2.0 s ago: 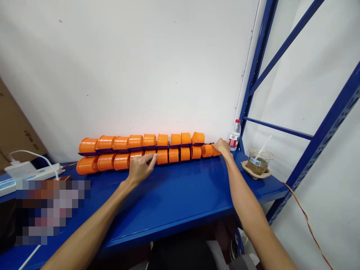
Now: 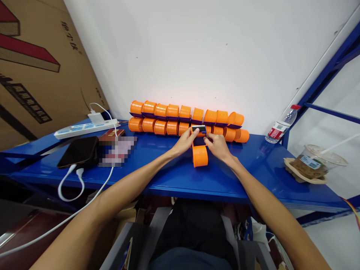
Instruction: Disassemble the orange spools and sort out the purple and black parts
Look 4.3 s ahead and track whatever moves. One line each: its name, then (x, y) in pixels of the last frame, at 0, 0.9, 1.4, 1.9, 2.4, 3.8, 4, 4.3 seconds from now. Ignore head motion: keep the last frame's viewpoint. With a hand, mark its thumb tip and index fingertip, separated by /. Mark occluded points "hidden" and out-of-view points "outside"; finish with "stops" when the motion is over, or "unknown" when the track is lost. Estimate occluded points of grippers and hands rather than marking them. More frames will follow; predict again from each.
orange spool with black tip: (200, 152) (201, 153) (201, 152) (194, 140) (194, 139) (196, 131) (233, 109) (267, 125)
flat purple plastic piece: (201, 140) (201, 142) (202, 140) (213, 160) (211, 159) (214, 158) stops
left hand: (199, 128)/(201, 130) (199, 128)/(200, 132) (200, 126)/(203, 129) (184, 115)/(189, 127) (183, 114)/(189, 128) (182, 116)/(183, 119) (185, 116)/(185, 116) (191, 120)/(189, 121)
right hand: (204, 137)/(206, 144) (206, 140)/(206, 147) (206, 139)/(208, 146) (210, 149)/(211, 151) (198, 149)/(210, 149) (195, 144)/(201, 139) (223, 124)/(228, 118) (272, 119)/(276, 117)

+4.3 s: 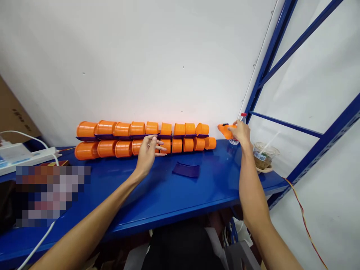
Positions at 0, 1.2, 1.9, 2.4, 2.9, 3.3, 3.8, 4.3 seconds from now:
orange spool with black tip: (226, 130) (226, 143) (227, 142) (228, 142) (231, 143) stops
orange spool with black tip: (202, 130) (202, 130) (202, 130) (202, 130) (202, 130) (202, 129) (211, 117) (155, 155)
flat purple plastic piece: hidden hidden hidden hidden hidden hidden (202, 120) (163, 145)
left hand: (157, 136)/(157, 137) (157, 137)/(159, 141) (157, 137)/(159, 141) (157, 136)/(159, 140) (159, 137)/(160, 141) (161, 137)/(161, 141) (161, 136)/(160, 139) (151, 131)/(157, 138)
right hand: (229, 125)/(232, 123) (230, 140)/(232, 138) (232, 139)/(233, 138) (234, 139)/(236, 137) (211, 129)/(214, 130) (200, 128)/(206, 128) (209, 121)/(213, 120) (160, 173)/(163, 171)

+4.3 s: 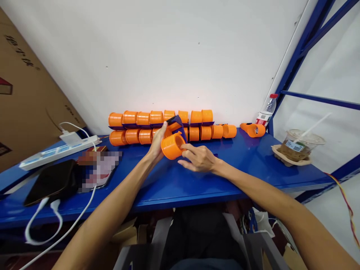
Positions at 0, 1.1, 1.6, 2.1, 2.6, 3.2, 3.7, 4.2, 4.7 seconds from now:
orange spool with black tip: (173, 143) (194, 154) (175, 142) (175, 140) (177, 142) (181, 144) (186, 141) (202, 119) (245, 128)
flat purple plastic piece: (207, 159) (207, 159) (207, 159) (207, 159) (198, 158) (223, 156) stops
flat purple plastic piece: (181, 133) (191, 143) (199, 152) (202, 155) (196, 154) (221, 152) stops
left hand: (168, 119)/(174, 127) (186, 131)/(186, 133) (168, 121)/(186, 129) (162, 121)/(177, 128) (164, 120)/(179, 131) (168, 120)/(178, 126) (176, 124)/(173, 127) (170, 123)/(170, 121) (174, 124)/(175, 125)
right hand: (179, 160)/(182, 159) (195, 137)/(195, 145) (199, 136)/(198, 139) (196, 145)/(198, 146) (197, 164)/(201, 156) (214, 153)/(217, 148) (185, 151)/(191, 144) (201, 132)/(202, 126) (247, 122)/(249, 121)

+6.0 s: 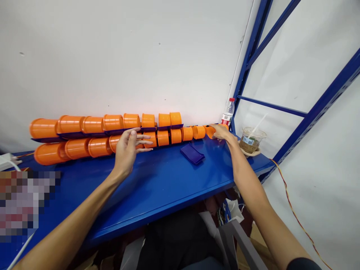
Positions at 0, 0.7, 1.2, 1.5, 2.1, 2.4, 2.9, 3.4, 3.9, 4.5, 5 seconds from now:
orange spool with black tip: (199, 132) (199, 132) (199, 132) (198, 132) (164, 125) (136, 148) (154, 156) (155, 158) (143, 154) (145, 155) (139, 146)
flat purple plastic piece: hidden hidden hidden hidden (156, 115) (130, 134) (150, 143) (153, 145) (176, 145) (191, 151) (191, 151)
left hand: (137, 129)/(140, 130) (139, 130)/(142, 131) (139, 129)/(142, 130) (138, 129)/(142, 130) (132, 126)/(139, 127) (124, 125)/(137, 125) (143, 133)/(148, 135) (143, 133)/(148, 137) (130, 126)/(148, 132) (134, 128)/(146, 136) (121, 126)/(128, 137)
right hand: (213, 138)/(209, 125) (214, 133)/(210, 127) (207, 127)/(208, 120) (196, 129)/(200, 126) (170, 137)/(179, 132) (147, 149)/(155, 146) (157, 137)/(162, 144) (160, 138)/(162, 146) (176, 134)/(175, 140) (191, 138)/(189, 139) (169, 143)/(151, 131)

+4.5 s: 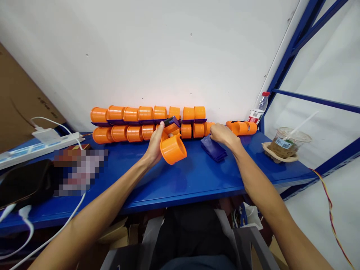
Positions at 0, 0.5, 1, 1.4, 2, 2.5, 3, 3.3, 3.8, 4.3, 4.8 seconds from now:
orange spool with black tip: (173, 146) (168, 137) (183, 119) (232, 122) (227, 129) (226, 128) (228, 128) stops
orange spool with black tip: (200, 113) (200, 113) (200, 113) (200, 113) (200, 113) (200, 113) (200, 113) (199, 112) (196, 102) (162, 146) (175, 151)
flat purple plastic piece: hidden hidden hidden hidden hidden hidden hidden hidden (189, 108) (182, 123) (176, 139)
left hand: (162, 120)/(172, 129) (152, 117)/(156, 127) (153, 117)/(159, 121) (157, 116)/(163, 123) (158, 117)/(164, 124) (161, 119)/(164, 124) (162, 119)/(163, 123) (163, 120)/(163, 123) (159, 116)/(162, 122) (165, 119)/(170, 126) (173, 125)/(177, 130)
right hand: (213, 135)/(211, 135) (192, 136)/(177, 123) (192, 133)/(180, 118) (236, 125)/(231, 114) (234, 132)/(227, 124) (230, 132)/(226, 123) (215, 124)/(213, 106) (205, 121)/(195, 105) (202, 113)/(195, 91) (168, 159)/(154, 144) (184, 130)/(184, 137)

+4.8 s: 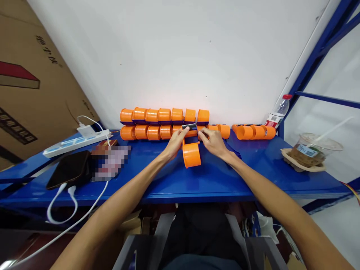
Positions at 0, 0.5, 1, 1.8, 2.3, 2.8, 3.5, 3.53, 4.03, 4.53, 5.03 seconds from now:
orange spool with black tip: (191, 151) (194, 151) (200, 152) (190, 145) (188, 140) (189, 141) (189, 140) (190, 140) (192, 138) (235, 126) (264, 118)
flat purple plastic piece: (192, 140) (193, 140) (197, 137) (227, 150) (224, 150) (223, 146) (228, 151) stops
left hand: (190, 127)/(193, 132) (190, 127)/(190, 131) (192, 128)/(192, 130) (181, 121)/(189, 127) (176, 119)/(181, 123) (177, 118)/(182, 122) (176, 118)/(180, 124) (175, 118)/(179, 124) (179, 121)/(180, 128) (181, 119)/(182, 126) (181, 124)/(184, 127)
right hand: (199, 132)/(199, 138) (197, 137)/(198, 142) (200, 135)/(198, 140) (227, 138)/(226, 138) (219, 131)/(219, 132) (227, 140)/(225, 140) (223, 131)/(219, 129) (221, 131)/(216, 127) (198, 146)/(183, 135) unknown

